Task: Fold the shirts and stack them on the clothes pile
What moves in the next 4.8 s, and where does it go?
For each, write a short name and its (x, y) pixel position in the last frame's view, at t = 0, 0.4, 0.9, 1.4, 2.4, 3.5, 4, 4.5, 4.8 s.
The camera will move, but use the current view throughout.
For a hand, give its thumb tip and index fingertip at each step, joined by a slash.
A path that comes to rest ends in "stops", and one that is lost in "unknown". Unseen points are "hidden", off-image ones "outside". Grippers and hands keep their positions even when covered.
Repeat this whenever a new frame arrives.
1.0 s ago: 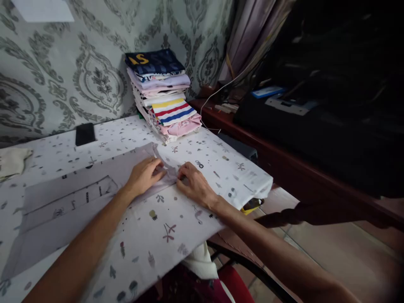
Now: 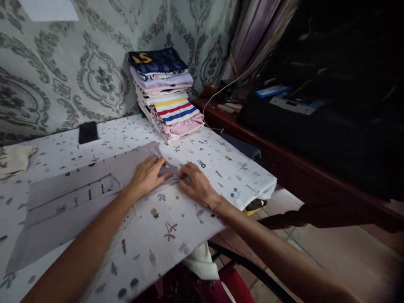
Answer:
mauve-gray printed shirt: (98, 193) (98, 193) (95, 192) (105, 188) (108, 186) (128, 177) (130, 177) (128, 180) (127, 180)
left hand: (170, 174)/(165, 167) (171, 172)/(165, 167) (164, 169)/(165, 166) (77, 206)/(82, 192) (28, 180)/(27, 175) (113, 154)/(112, 151) (115, 176)/(113, 165) (115, 191)/(111, 174) (104, 180)/(105, 169)
right hand: (182, 181)/(179, 181) (183, 179)/(180, 179) (169, 188)/(166, 190) (166, 189)/(161, 190) (37, 240)/(30, 239) (120, 204)/(115, 192) (119, 203)/(118, 194) (117, 166)/(120, 166) (113, 162)/(111, 161)

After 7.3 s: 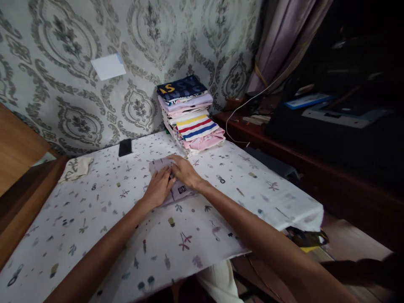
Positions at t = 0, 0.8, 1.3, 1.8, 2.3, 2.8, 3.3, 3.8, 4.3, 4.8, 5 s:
mauve-gray printed shirt: (172, 179) (169, 180) (169, 176) (167, 193) (181, 199) (199, 164) (197, 127) stops
cream shirt with gray lettering: (76, 168) (76, 168) (76, 168) (76, 168) (76, 168) (76, 168) (76, 168) (76, 168) (80, 165) (123, 168) (133, 199)
left hand: (174, 179)/(173, 169) (152, 164)/(151, 165) (164, 171)/(160, 154) (163, 183)/(169, 155) (174, 185)/(180, 173) (179, 161)/(178, 157) (182, 123)/(180, 121) (149, 153)/(151, 150) (87, 167)/(88, 163) (99, 173)/(102, 173) (109, 192)/(110, 190)
right hand: (174, 164)/(167, 158) (171, 175)/(167, 169) (176, 160)/(175, 159) (191, 151)/(176, 169) (204, 183)/(199, 180) (221, 150)/(216, 146) (215, 122)/(214, 119) (194, 133)/(192, 127) (183, 155)/(179, 154) (148, 179)/(148, 175) (147, 182)/(146, 176)

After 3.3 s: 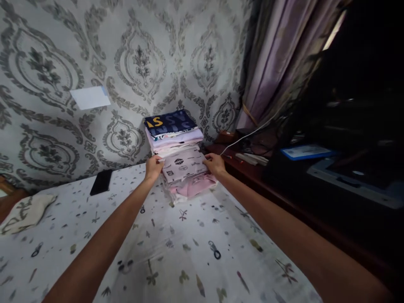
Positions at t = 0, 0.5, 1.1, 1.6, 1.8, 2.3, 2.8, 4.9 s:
cream shirt with gray lettering: (27, 213) (27, 213) (29, 206) (83, 219) (82, 280) (86, 272) (80, 269) (84, 237)
left hand: (166, 160)/(163, 158) (122, 197)/(124, 192) (31, 215)/(36, 207) (22, 249)/(34, 242) (27, 288)/(36, 277) outside/(68, 291) outside outside
right hand: (203, 161)/(202, 158) (179, 173)/(177, 164) (160, 211)/(157, 206) (96, 264)/(106, 243) (91, 273)/(103, 246) (91, 274)/(111, 242) (103, 249)/(117, 235) (94, 297)/(112, 296)

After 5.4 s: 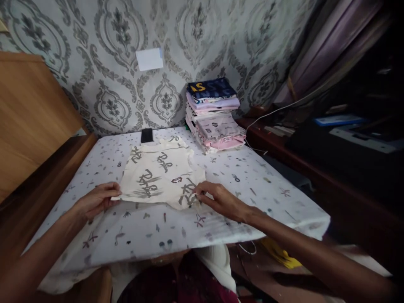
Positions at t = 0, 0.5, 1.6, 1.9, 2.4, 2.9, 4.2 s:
cream shirt with gray lettering: (159, 174) (163, 184) (165, 181) (164, 190) (164, 189) (164, 185) (163, 184)
right hand: (197, 195)/(197, 200) (207, 197)/(209, 200) (196, 202)/(193, 206) (181, 153)/(177, 153) (180, 140)/(180, 140) (170, 145)/(167, 141) (177, 162)/(176, 157)

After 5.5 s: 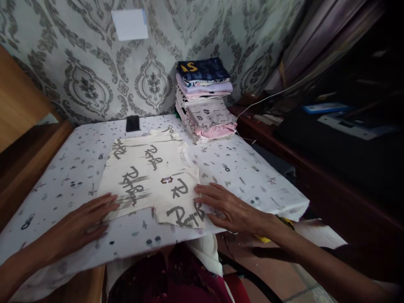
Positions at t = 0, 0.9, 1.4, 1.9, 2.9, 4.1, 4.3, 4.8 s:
cream shirt with gray lettering: (150, 175) (153, 182) (149, 176) (151, 184) (154, 186) (151, 177) (149, 165) (149, 167)
left hand: (106, 225)/(120, 204) (123, 140)/(124, 137) (118, 139)/(116, 141) (116, 160)/(119, 162) (135, 158)/(131, 148) (107, 202)/(112, 202) (110, 175)/(109, 178) (112, 170)/(110, 171)
right hand: (206, 215)/(192, 202) (167, 127)/(170, 125) (175, 125)/(174, 122) (187, 159)/(182, 161) (170, 151)/(172, 142) (200, 198)/(192, 200) (191, 158)/(192, 158) (185, 162)/(185, 156)

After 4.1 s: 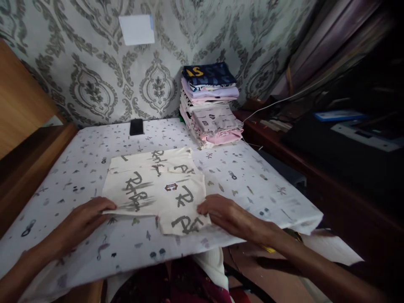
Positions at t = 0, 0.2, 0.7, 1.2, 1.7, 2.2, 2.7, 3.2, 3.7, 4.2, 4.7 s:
cream shirt with gray lettering: (155, 185) (153, 172) (153, 173) (152, 173) (154, 172) (153, 172) (154, 172) (154, 173) (155, 173) (153, 172) (154, 170)
left hand: (110, 210)/(114, 210) (113, 182)/(112, 184) (115, 177)/(113, 177) unknown
right hand: (207, 209)/(198, 212) (196, 165)/(198, 166) (190, 169)/(190, 162) (196, 168)/(194, 164) (203, 180)/(198, 172) (169, 171)/(170, 159) (169, 170)/(169, 160) (171, 170)/(173, 158) (188, 169)/(190, 158) (188, 169)/(189, 158) (107, 197)/(107, 195)

